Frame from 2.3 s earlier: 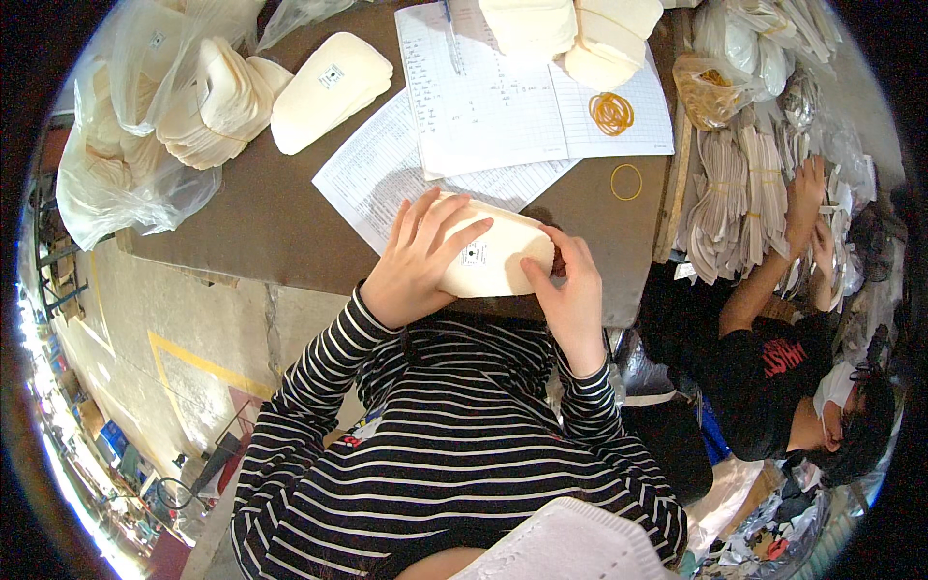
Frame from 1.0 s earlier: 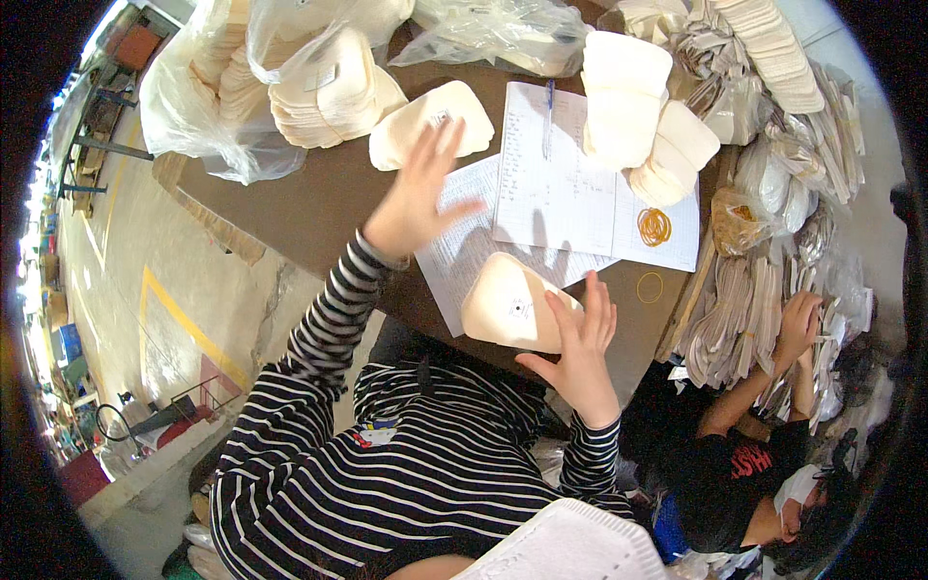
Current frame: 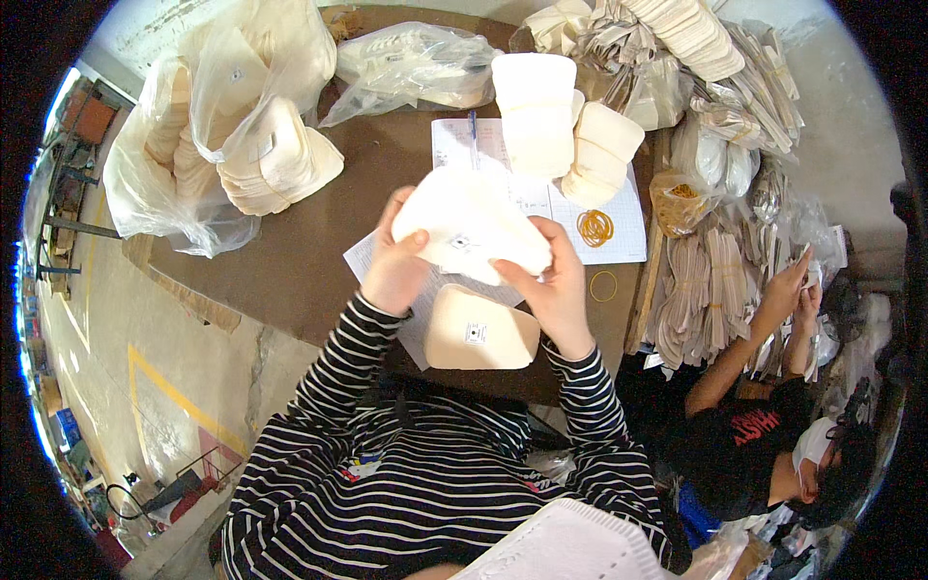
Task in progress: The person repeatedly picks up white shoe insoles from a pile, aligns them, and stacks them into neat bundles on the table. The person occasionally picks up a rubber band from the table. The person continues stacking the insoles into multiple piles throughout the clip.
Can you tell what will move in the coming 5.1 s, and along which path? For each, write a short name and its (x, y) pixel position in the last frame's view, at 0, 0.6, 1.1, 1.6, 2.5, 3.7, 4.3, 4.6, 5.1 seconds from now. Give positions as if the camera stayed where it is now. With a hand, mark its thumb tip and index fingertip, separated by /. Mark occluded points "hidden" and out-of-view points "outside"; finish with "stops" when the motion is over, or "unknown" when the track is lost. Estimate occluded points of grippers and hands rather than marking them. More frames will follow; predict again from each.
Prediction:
stack of white insoles: (470, 225) (489, 229) (490, 236) (486, 219) (480, 225) (481, 238) (479, 241) (498, 303) (479, 342)
left hand: (442, 242)/(432, 192) (464, 251)/(464, 215) (459, 250)/(459, 201) (452, 236)/(438, 195) (445, 241)/(436, 226) (459, 259)/(452, 226) (443, 253)/(439, 217) (436, 304)/(437, 258) (432, 332)/(423, 310)
right hand: (495, 269)/(517, 224) (518, 251)/(552, 207) (515, 263)/(536, 217) (521, 254)/(540, 217) (516, 255)/(527, 213) (512, 261)/(529, 220) (519, 264)/(521, 232) (551, 316)/(566, 271) (524, 349)/(537, 324)

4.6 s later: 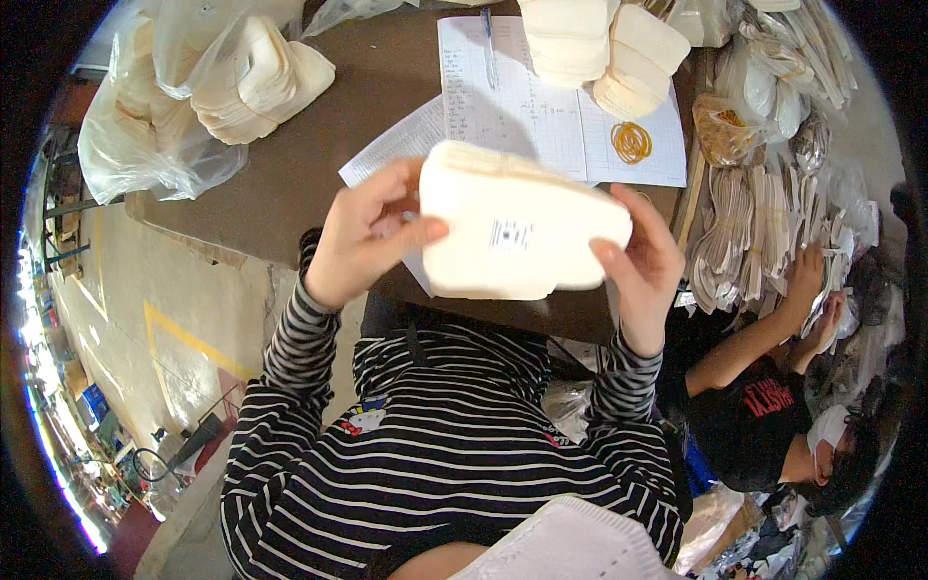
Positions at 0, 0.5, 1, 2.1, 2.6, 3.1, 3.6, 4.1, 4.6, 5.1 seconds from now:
stack of white insoles: (490, 293) (490, 293) (496, 257) (498, 212) (466, 173) (425, 177) (422, 183) (430, 181) (435, 177) (420, 178)
stack of white insoles: (519, 222) (496, 266) (494, 262) hidden hidden hidden hidden hidden hidden hidden
left hand: (443, 222)/(445, 168) (443, 254)/(433, 228) (460, 258)/(444, 214) (439, 220)/(430, 162) (427, 187)/(460, 156) (416, 142)/(463, 141) (415, 143)/(464, 140) (407, 137)/(455, 128) (412, 139)/(459, 131) (403, 138)/(450, 125)
right hand: (581, 240)/(601, 188) (547, 275)/(562, 246) (534, 280)/(563, 231) (505, 253)/(539, 196) (462, 230)/(519, 164) (477, 194)/(486, 158) (480, 197)/(487, 170) (482, 201)/(482, 172) (481, 199)/(490, 160) (483, 200)/(517, 144)

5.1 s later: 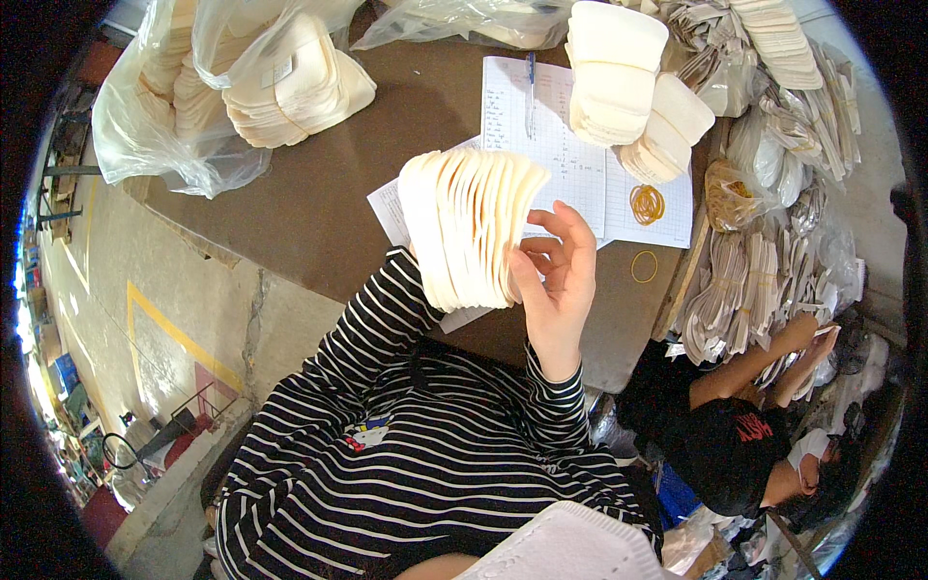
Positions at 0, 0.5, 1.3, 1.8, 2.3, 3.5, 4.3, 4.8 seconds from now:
stack of white insoles: (468, 228) (475, 228) (486, 226) (494, 229) (497, 227) (502, 223) stops
left hand: (434, 171)/(481, 165) (435, 170)/(481, 162) (461, 177)/(507, 179) (467, 183)/(512, 188) (464, 181)/(510, 183) (462, 187)/(498, 191) (460, 184)/(502, 185) (457, 181)/(505, 186)
right hand: (516, 252)/(554, 202) (516, 249)/(524, 219) (511, 248)/(525, 228) (524, 245)/(529, 228) (517, 245)/(527, 220) (531, 248)/(520, 234) (508, 252)/(512, 230) (501, 252)/(509, 222)

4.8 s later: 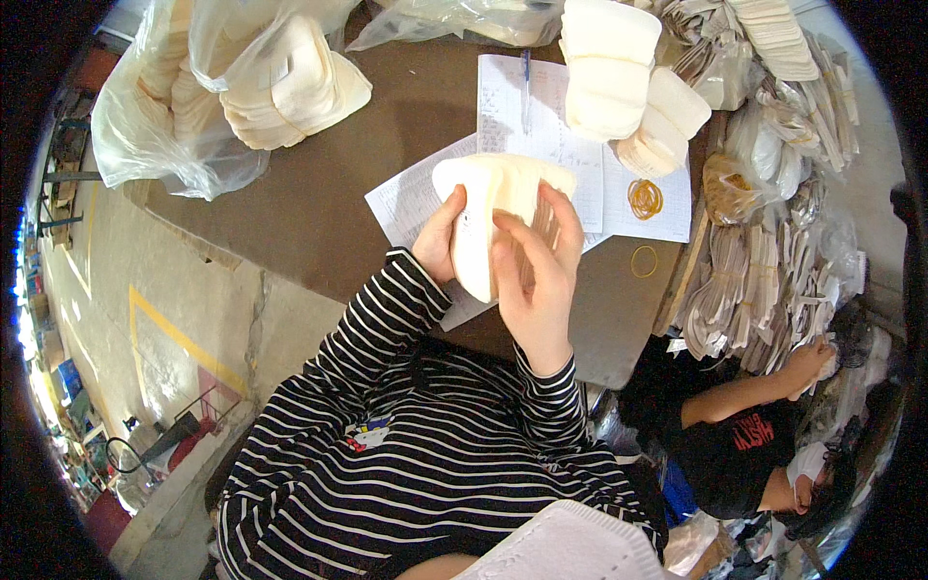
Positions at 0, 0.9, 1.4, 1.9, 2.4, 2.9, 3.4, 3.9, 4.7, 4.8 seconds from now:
stack of white insoles: (500, 215) (531, 223) (547, 229) (511, 204) (513, 233) (509, 232) (498, 216) (508, 269) (501, 279) (513, 287)
yellow rubber band: (644, 261) (644, 261) (644, 261) (644, 261) (644, 261) (644, 261) (644, 261) (644, 261) (603, 258) (603, 269)
left hand: (453, 179)/(501, 183) (503, 222)/(474, 192) (485, 221)/(466, 195) (493, 229)/(479, 199) (484, 219)/(475, 196) (489, 222)/(478, 199) (485, 232)/(466, 196) (488, 303)/(474, 219) (472, 285)/(502, 259) (479, 288)/(510, 265)
right hand: (498, 248)/(505, 218) (582, 242)/(593, 195) (610, 249)/(616, 209) (517, 262)/(523, 208) (640, 254)/(631, 219) (619, 258)/(632, 220) (500, 285)/(526, 230) (534, 278)/(546, 216) (615, 265)/(615, 261) (588, 264)/(591, 245)

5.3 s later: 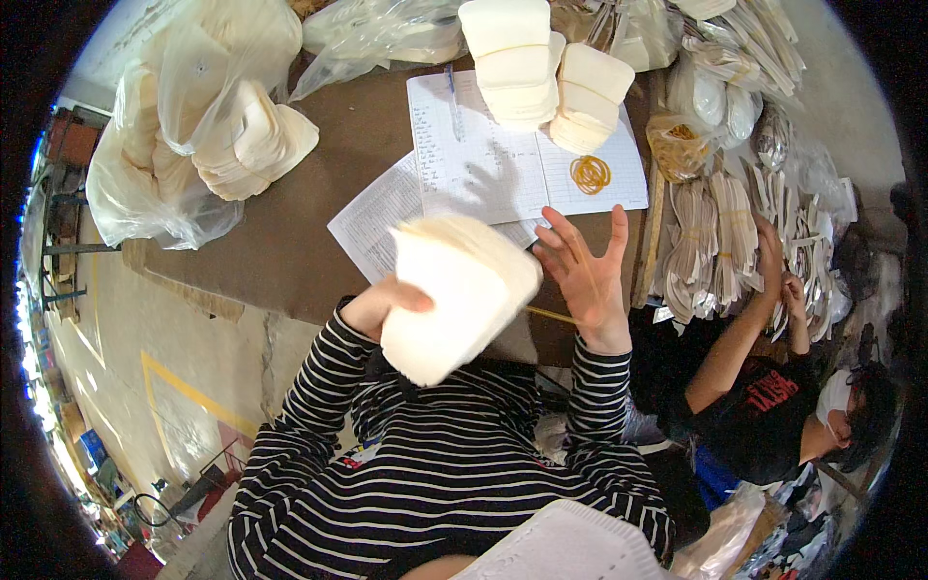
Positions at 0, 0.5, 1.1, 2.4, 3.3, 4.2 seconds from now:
stack of white insoles: (458, 294) (472, 283) (448, 283) (506, 246) (588, 65) (588, 65)
yellow rubber band: (558, 307) (520, 320) (453, 297) (496, 262) (589, 58) (589, 58)
bundle of cream insoles: (254, 142) (254, 142) (254, 142) (254, 142) (260, 132) (362, 235)
left hand: (432, 309)/(460, 269) (460, 287)/(474, 259) (429, 259)/(460, 258) (420, 271)/(440, 239) (285, 165)/(254, 120) (370, 249)/(353, 194)
right hand: (582, 316)/(608, 198) (612, 486)/(566, 450) (520, 312)/(536, 200) (528, 249)/(611, 173) (595, 175)/(610, 142) (416, 256)/(408, 196)

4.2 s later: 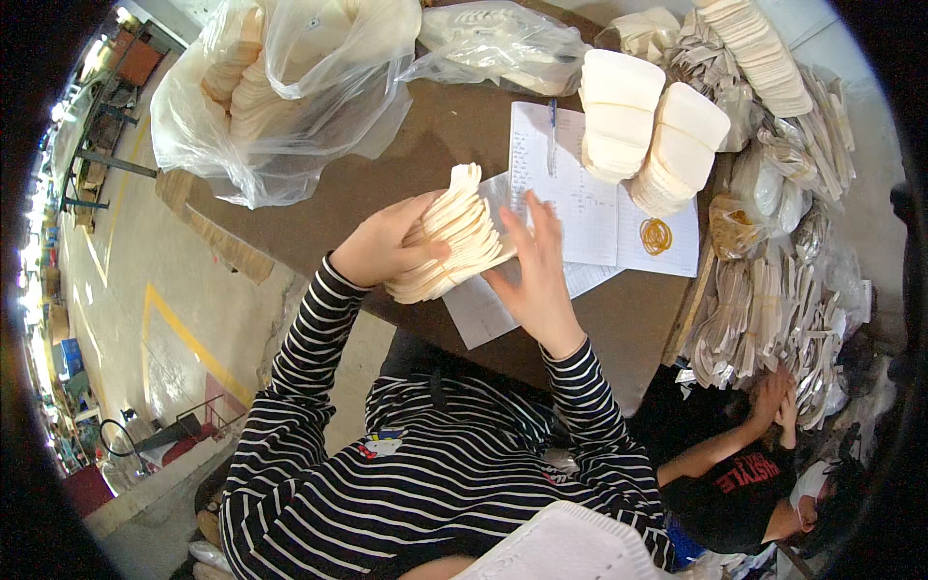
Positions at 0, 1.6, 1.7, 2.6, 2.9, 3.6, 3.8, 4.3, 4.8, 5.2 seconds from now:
bundle of cream insoles: (450, 239) (455, 259) (454, 258) (399, 200) (392, 259) (404, 149) (391, 158) (390, 176) (526, 252) (535, 272)
yellow rubber band: hidden (454, 282) (454, 285) (425, 348) (506, 345) (668, 330) (643, 325) (552, 295) (612, 303) (593, 342)
left hand: (450, 254)/(440, 196) (431, 262)/(417, 224) (430, 262)/(420, 226) (349, 223)/(393, 186) (399, 252)/(411, 200) (396, 194)/(380, 110) (409, 214)/(373, 151) (400, 229)/(388, 187) (480, 259)/(475, 238) (486, 298)/(479, 264)
right hand: (488, 272)/(502, 215) (480, 296)/(481, 279) (477, 299)/(480, 284) (431, 409)/(448, 403) (582, 294)/(585, 288) (634, 296)/(684, 260) (601, 298)/(638, 252) (475, 308)/(540, 216) (567, 284)/(610, 248) (535, 318)/(564, 285)

